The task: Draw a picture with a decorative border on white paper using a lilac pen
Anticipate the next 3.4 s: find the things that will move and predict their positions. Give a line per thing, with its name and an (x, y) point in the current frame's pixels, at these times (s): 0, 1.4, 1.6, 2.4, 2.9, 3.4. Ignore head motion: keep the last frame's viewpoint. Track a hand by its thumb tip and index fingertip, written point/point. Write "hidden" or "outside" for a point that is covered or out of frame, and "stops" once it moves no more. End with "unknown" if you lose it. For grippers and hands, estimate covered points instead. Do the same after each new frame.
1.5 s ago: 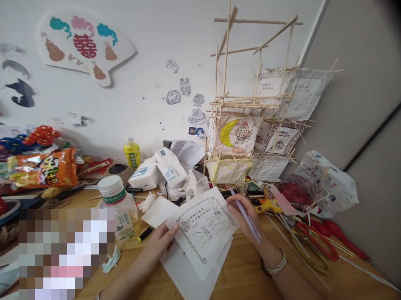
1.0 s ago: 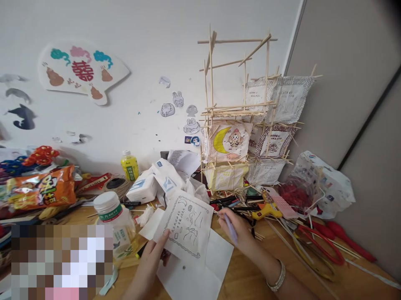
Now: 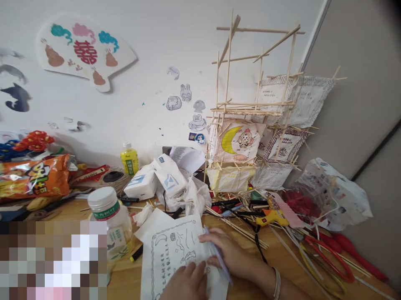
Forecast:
lilac pen: (217, 254) (238, 234) (238, 234) (232, 247) stops
left hand: (203, 290)/(208, 277) (201, 283)/(204, 288) (205, 285)/(208, 291) (210, 291)/(215, 272) stops
right hand: (207, 264)/(199, 242) (218, 228)/(219, 232) (216, 232)/(220, 238) (214, 246)/(225, 257) stops

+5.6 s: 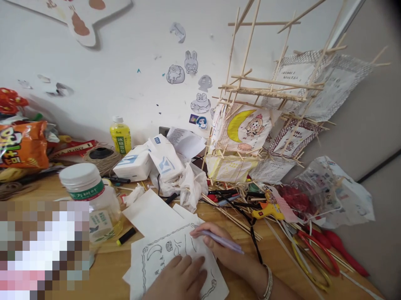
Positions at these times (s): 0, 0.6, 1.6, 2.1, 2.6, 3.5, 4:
lilac pen: (221, 241) (224, 233) (221, 239) (223, 235) (224, 235) (222, 239) (221, 237)
right hand: (204, 236)/(194, 235) (203, 236)/(208, 243) (204, 244)/(214, 252) stops

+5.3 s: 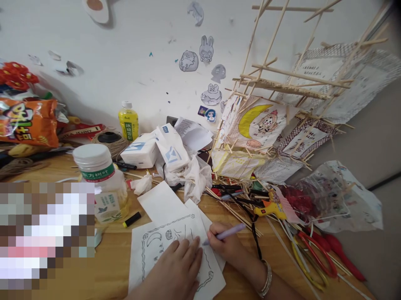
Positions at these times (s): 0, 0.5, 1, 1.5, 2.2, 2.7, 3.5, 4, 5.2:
white paper with bordered drawing: (177, 255) (177, 256) (178, 256) (178, 256) (178, 258) (178, 256) (178, 258) (177, 260) (179, 264)
lilac pen: (225, 234) (224, 229) (227, 227) (226, 233) (224, 230) (225, 228) (224, 228) (228, 225) (224, 228)
left hand: (200, 279)/(203, 252) (200, 281)/(203, 252) (196, 276)/(202, 249) (199, 279)/(202, 252) (199, 279)/(202, 253) (197, 275)/(200, 249) (199, 277)/(200, 248) (201, 282)/(201, 251) (195, 293)/(203, 252)
right hand: (207, 233)/(217, 241) (208, 232)/(216, 239) (210, 227)/(216, 239) (206, 231)/(216, 241) (206, 230)/(216, 239) (206, 226)/(215, 239) (206, 228)/(214, 238) (209, 223)/(216, 235) (206, 228)/(216, 239)

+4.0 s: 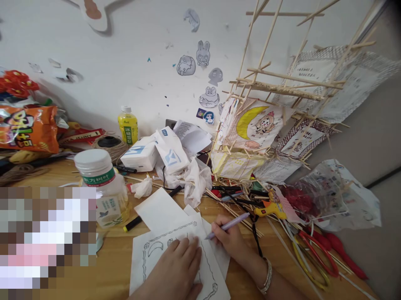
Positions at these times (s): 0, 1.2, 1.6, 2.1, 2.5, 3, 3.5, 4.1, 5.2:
left hand: (203, 284)/(202, 253) (197, 296)/(204, 254) (198, 296)/(203, 252) (203, 297)/(203, 250) (203, 296)/(203, 250) (197, 290)/(203, 250) (200, 290)/(202, 251) (203, 290)/(203, 250) (197, 288)/(201, 249)

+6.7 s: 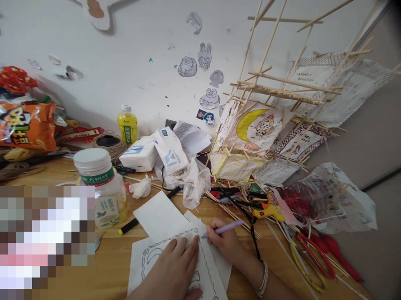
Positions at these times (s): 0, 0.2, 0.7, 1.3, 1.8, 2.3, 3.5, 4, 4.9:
left hand: (200, 290)/(201, 249) (197, 292)/(200, 251) (199, 292)/(200, 251) (194, 284)/(202, 248) (200, 283)/(200, 253) (199, 282)/(201, 254) (198, 276)/(199, 251) (199, 277)/(199, 251) (196, 274)/(198, 249)

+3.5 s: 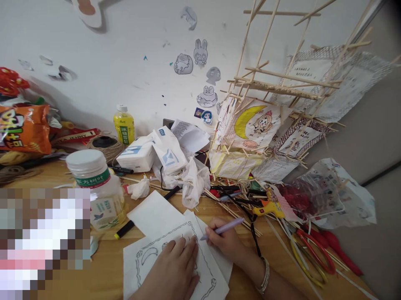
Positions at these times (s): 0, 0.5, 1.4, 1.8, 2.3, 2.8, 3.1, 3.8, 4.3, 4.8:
white paper with bordered drawing: (175, 265) (174, 265) (174, 263) (174, 260) (173, 260) (174, 261) (173, 260) (171, 258) stops
left hand: (198, 275)/(200, 250) (199, 276)/(199, 250) (197, 274)/(199, 248) (200, 271)/(199, 253) (201, 271)/(199, 252) (200, 271)/(199, 253) (199, 268)/(198, 252) (199, 265)/(197, 251) stops

